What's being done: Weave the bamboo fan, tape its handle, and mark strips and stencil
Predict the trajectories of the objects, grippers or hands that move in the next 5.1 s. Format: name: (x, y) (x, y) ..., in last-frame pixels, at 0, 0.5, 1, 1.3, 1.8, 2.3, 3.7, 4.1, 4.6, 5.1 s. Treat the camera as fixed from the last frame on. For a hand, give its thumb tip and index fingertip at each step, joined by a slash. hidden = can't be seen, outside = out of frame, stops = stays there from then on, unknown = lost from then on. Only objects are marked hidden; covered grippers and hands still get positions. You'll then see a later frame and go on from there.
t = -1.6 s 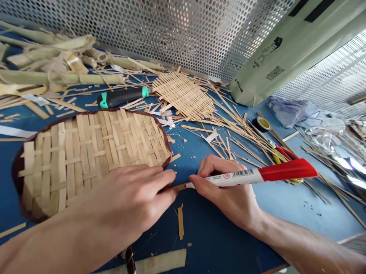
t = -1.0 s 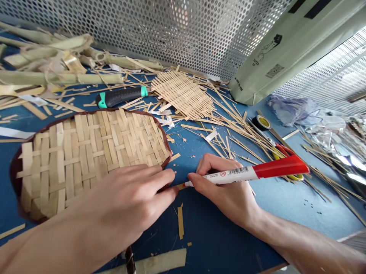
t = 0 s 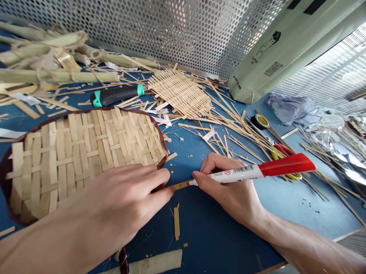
white marker with red cap: (253, 171) (274, 179) (250, 174) (249, 174) (312, 163) (324, 159) (256, 165) (254, 175) (244, 166) (243, 166)
thin bamboo strip with red marks: (175, 186) (175, 187) (175, 187) (175, 187) (176, 189) (147, 217) (160, 219) (173, 198) stops
left hand: (160, 190)/(175, 197) (163, 191)/(174, 199) (164, 192)/(169, 200) (165, 193)/(169, 201) (163, 196)/(174, 201) (56, 86)/outside (162, 197)/(180, 194) (159, 192)/(169, 197) stops
right hand: (189, 172)/(211, 184) (194, 171)/(213, 186) (189, 174)/(207, 187) (188, 174)/(205, 187) (238, 145)/(250, 166) (275, 129)/(261, 144) (207, 155)/(205, 163) (199, 168)/(205, 179) (199, 170)/(212, 183) (199, 169)/(211, 182)

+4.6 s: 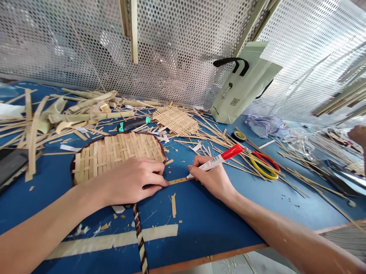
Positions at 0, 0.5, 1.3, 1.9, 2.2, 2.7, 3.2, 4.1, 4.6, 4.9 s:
white marker with red cap: (216, 161) (215, 161) (215, 161) (217, 160) (217, 160) (217, 161) (216, 160) (245, 151) (223, 170) (221, 172)
thin bamboo strip with red marks: (171, 183) (171, 183) (171, 183) (171, 183) (171, 183) (171, 183) (171, 182) (168, 183) (167, 172) (173, 162)
left hand: (161, 182)/(168, 188) (160, 183)/(167, 189) (160, 183)/(167, 188) (160, 182)/(167, 188) (160, 182)/(167, 189) (160, 183)/(167, 189) (160, 183)/(167, 189) (159, 184)/(169, 184) (157, 170)/(168, 165) (156, 163)/(165, 153)
right hand: (188, 167)/(198, 176) (188, 166)/(197, 176) (188, 167)/(197, 176) (190, 166)/(198, 175) (191, 167)/(199, 175) (190, 168)/(199, 176) (190, 168)/(198, 176) (208, 142)/(211, 154) (196, 151)/(192, 153) (195, 154)/(192, 152)

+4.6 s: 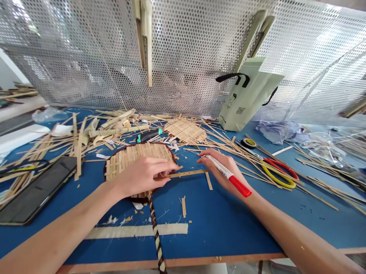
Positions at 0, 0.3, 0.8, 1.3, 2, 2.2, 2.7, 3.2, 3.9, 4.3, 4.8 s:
white marker with red cap: (228, 174) (226, 176) (226, 174) (226, 174) (246, 159) (257, 157) (212, 163) (207, 166) (217, 163) (214, 164) (221, 162)
thin bamboo strip with red marks: (177, 175) (182, 167) (182, 163) (181, 163) (187, 177) (191, 180) (183, 183) (181, 184) (184, 182) stops
left hand: (169, 174)/(178, 170) (168, 168)/(175, 160) (164, 163)/(166, 162) (163, 162)/(163, 162) (169, 183)/(178, 184) (174, 189)/(181, 191) stops
right hand: (202, 157)/(199, 159) (201, 161)/(200, 159) (202, 160)/(202, 159) (203, 160)/(202, 159) (226, 157)/(227, 157) (223, 142)/(218, 145) (185, 167)/(195, 176) (183, 172)/(193, 181) (191, 167)/(201, 176) (190, 169)/(199, 178) (194, 164)/(203, 175)

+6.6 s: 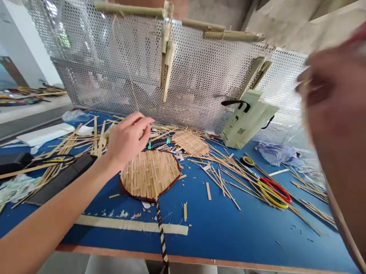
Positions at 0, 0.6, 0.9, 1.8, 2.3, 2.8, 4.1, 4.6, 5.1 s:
white marker with red cap: hidden (209, 175) (208, 183) (216, 172) stops
left hand: (150, 130)/(155, 128) (185, 203)/(192, 202) (189, 216)/(193, 200) (191, 237)/(197, 206) (191, 238)/(195, 207) stops

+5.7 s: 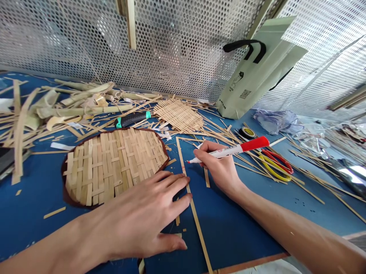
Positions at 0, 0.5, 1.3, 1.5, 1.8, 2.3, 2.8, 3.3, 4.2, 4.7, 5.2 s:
white marker with red cap: (229, 151) (227, 158) (224, 157) (224, 156) (225, 156) (226, 155) (225, 156) (225, 156) (225, 159) (227, 156) (226, 155)
long thin bamboo strip: (192, 202) (193, 202) (188, 189) stops
left hand: (189, 243)/(189, 200) (190, 245)/(190, 203) (196, 244)/(192, 202) (196, 241)/(193, 203) (197, 239)/(193, 202) (197, 238)/(194, 203) (198, 245)/(194, 208) (198, 229)/(192, 205) (196, 224)/(193, 205) (197, 234)/(191, 207) (196, 240)/(192, 208)
right hand: (193, 150)/(203, 161) (189, 160)/(199, 172) (185, 163)/(194, 174) (186, 163)/(196, 173) (187, 163)/(198, 173) (189, 162)/(199, 172) (186, 164)/(198, 174) (189, 164)/(200, 174) (187, 166)/(199, 177) (190, 165)/(202, 174) (190, 165)/(201, 174)

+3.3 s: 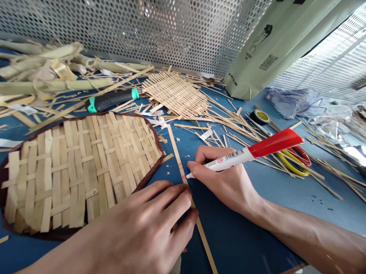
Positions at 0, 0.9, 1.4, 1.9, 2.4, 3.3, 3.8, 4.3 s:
white marker with red cap: (245, 155) (244, 159) (247, 154) (247, 154) (247, 151) (246, 152) (245, 155) (250, 148)
left hand: (206, 273)/(194, 216) (203, 266)/(196, 217) outside/(193, 217) outside/(194, 219) outside/(195, 215) (194, 251)/(196, 223) outside/(197, 222) outside/(198, 226)

